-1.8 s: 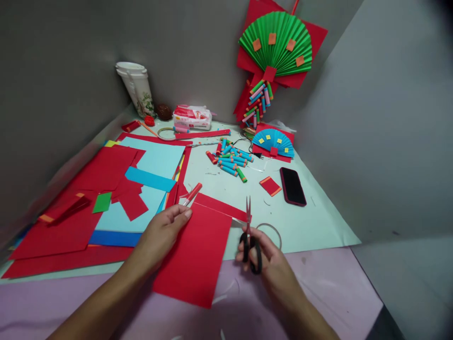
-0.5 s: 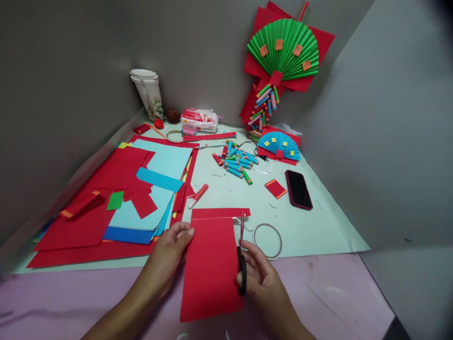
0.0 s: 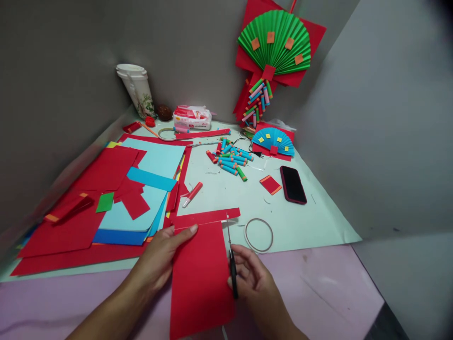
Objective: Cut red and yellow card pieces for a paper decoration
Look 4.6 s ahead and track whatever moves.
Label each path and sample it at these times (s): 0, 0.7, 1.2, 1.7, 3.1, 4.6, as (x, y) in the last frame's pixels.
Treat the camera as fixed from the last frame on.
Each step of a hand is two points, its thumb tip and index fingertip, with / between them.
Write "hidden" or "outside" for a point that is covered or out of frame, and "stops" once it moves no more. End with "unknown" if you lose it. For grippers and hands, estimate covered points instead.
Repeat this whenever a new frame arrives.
red card sheet with taped strip: (201, 274) (203, 275) (207, 278) (207, 280) (208, 280) (195, 266)
left hand: (202, 230)/(202, 225) (202, 236)/(202, 233) (203, 235)/(209, 231) (207, 240)/(210, 231) (207, 242)/(210, 234) (190, 228)/(192, 217)
right hand: (228, 274)/(231, 248) (234, 271)/(225, 258) (232, 267)/(224, 250) (231, 265)/(224, 252) (230, 268)/(225, 254) (235, 274)/(228, 256)

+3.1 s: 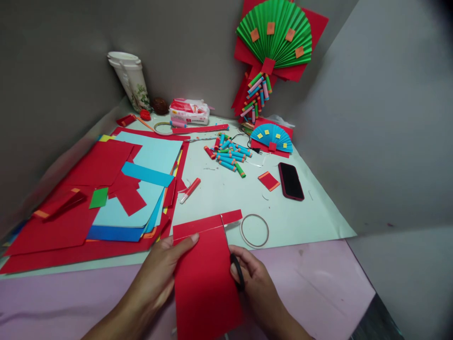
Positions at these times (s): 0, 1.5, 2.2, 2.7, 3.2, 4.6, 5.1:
red card sheet with taped strip: (205, 276) (192, 262) (192, 222) (177, 218) (184, 231) (184, 239) (179, 231)
black-handled scissors: (232, 257) (231, 256) (228, 257) (218, 254) stops
thin tape roll: (254, 230) (254, 230) (254, 230) (250, 227) (251, 198) (199, 133) (195, 136)
small red strip offcut: hidden (220, 223) (220, 223) (220, 223) (231, 207) (206, 152) (205, 145)
left hand: (205, 238)/(208, 230) (187, 224)/(189, 213) (179, 195)/(183, 189) (158, 190)/(164, 181) (171, 201)/(177, 190) (181, 204)/(186, 206) (167, 202)/(170, 196)
right hand: (228, 263)/(222, 250) (233, 269)/(226, 251) (239, 247)/(232, 238) (245, 237)/(250, 240) (246, 200)/(247, 205) (198, 141)/(202, 139) (196, 152)/(195, 164)

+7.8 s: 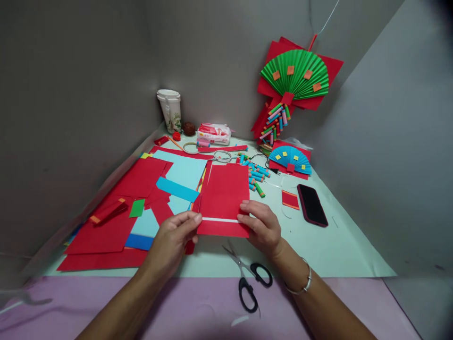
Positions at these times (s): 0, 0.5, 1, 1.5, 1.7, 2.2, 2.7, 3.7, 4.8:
red card sheet with taped strip: (224, 199) (233, 196) (241, 190) (239, 193) (246, 193) (251, 208) (221, 242) (224, 237) (228, 228)
left hand: (202, 213)/(197, 230) (201, 214)/(203, 207) (209, 218)/(213, 219) (220, 227)/(220, 215) (213, 220)/(216, 227) (208, 218)/(208, 219) (207, 214)/(204, 220) (194, 211)/(199, 213) (217, 237)/(212, 242)
right hand: (243, 220)/(237, 219) (247, 216)/(248, 212) (255, 207)/(258, 203) (254, 205)/(256, 202) (261, 201)/(263, 201) (272, 188)/(267, 184) (230, 215)/(228, 214) (240, 212)/(241, 217) (241, 225)/(233, 207)

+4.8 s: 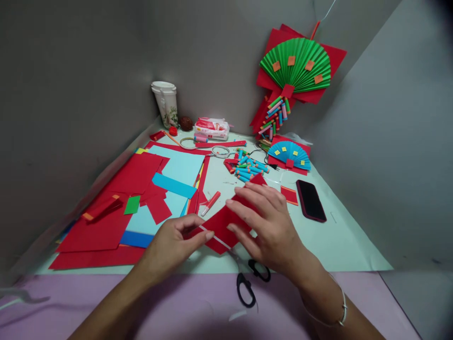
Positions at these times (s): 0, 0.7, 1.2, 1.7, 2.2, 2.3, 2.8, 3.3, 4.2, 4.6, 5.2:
red card sheet with taped strip: (225, 225) (214, 218) (227, 255) (218, 249) (217, 251) (216, 253) (203, 232) (215, 236) (231, 200) (239, 195) (240, 195)
black-handled scissors: (244, 271) (244, 271) (244, 271) (244, 271) (244, 271) (244, 271) (243, 272) (275, 233) (281, 226) stops
left hand: (214, 234)/(209, 238) (210, 217)/(211, 220) (216, 226)/(221, 222) (207, 214)/(209, 222) (210, 216)/(209, 222) (210, 217)/(209, 222) (191, 204)/(189, 200) (203, 205)/(203, 199) (220, 208)/(221, 204) (224, 222)/(217, 226) (222, 222)/(219, 220)
right hand: (238, 222)/(230, 203) (221, 247)/(210, 248) (237, 203)/(241, 212) (226, 215)/(229, 222) (223, 218)/(227, 223) (223, 218)/(227, 224) (238, 272)/(240, 261) (266, 221)/(265, 217) (240, 223)/(241, 225) (246, 218)/(248, 223) (247, 218)/(249, 223)

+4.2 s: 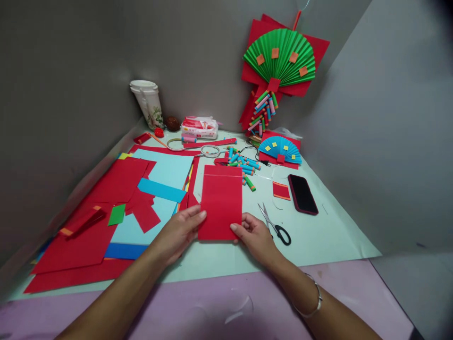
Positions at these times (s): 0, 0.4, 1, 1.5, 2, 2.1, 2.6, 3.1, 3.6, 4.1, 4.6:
red card sheet with taped strip: (221, 202) (229, 197) (229, 196) (231, 195) (233, 195) (233, 194) (211, 206) (206, 201) (207, 204) (206, 202) (195, 193)
black-handled scissors: (272, 225) (272, 225) (272, 225) (272, 225) (272, 225) (272, 225) (272, 225) (272, 225) (272, 227) (258, 235) (250, 251)
left hand: (209, 212)/(210, 207) (213, 226)/(208, 231) (212, 226)/(208, 224) (211, 227)/(209, 223) (212, 226)/(198, 240) (210, 226)/(196, 240) (208, 212)/(214, 215) (201, 208)/(206, 208) (204, 209)/(207, 210) (200, 208)/(200, 207) (190, 201)/(190, 201)
right hand: (231, 225)/(232, 227) (237, 220)/(240, 224) (237, 220)/(240, 224) (238, 219)/(241, 223) (239, 217)/(242, 221) (240, 217)/(242, 221) (229, 231)/(230, 236) (234, 227)/(243, 241) (278, 240)/(277, 230) (265, 246)/(258, 229) (254, 268)/(240, 247)

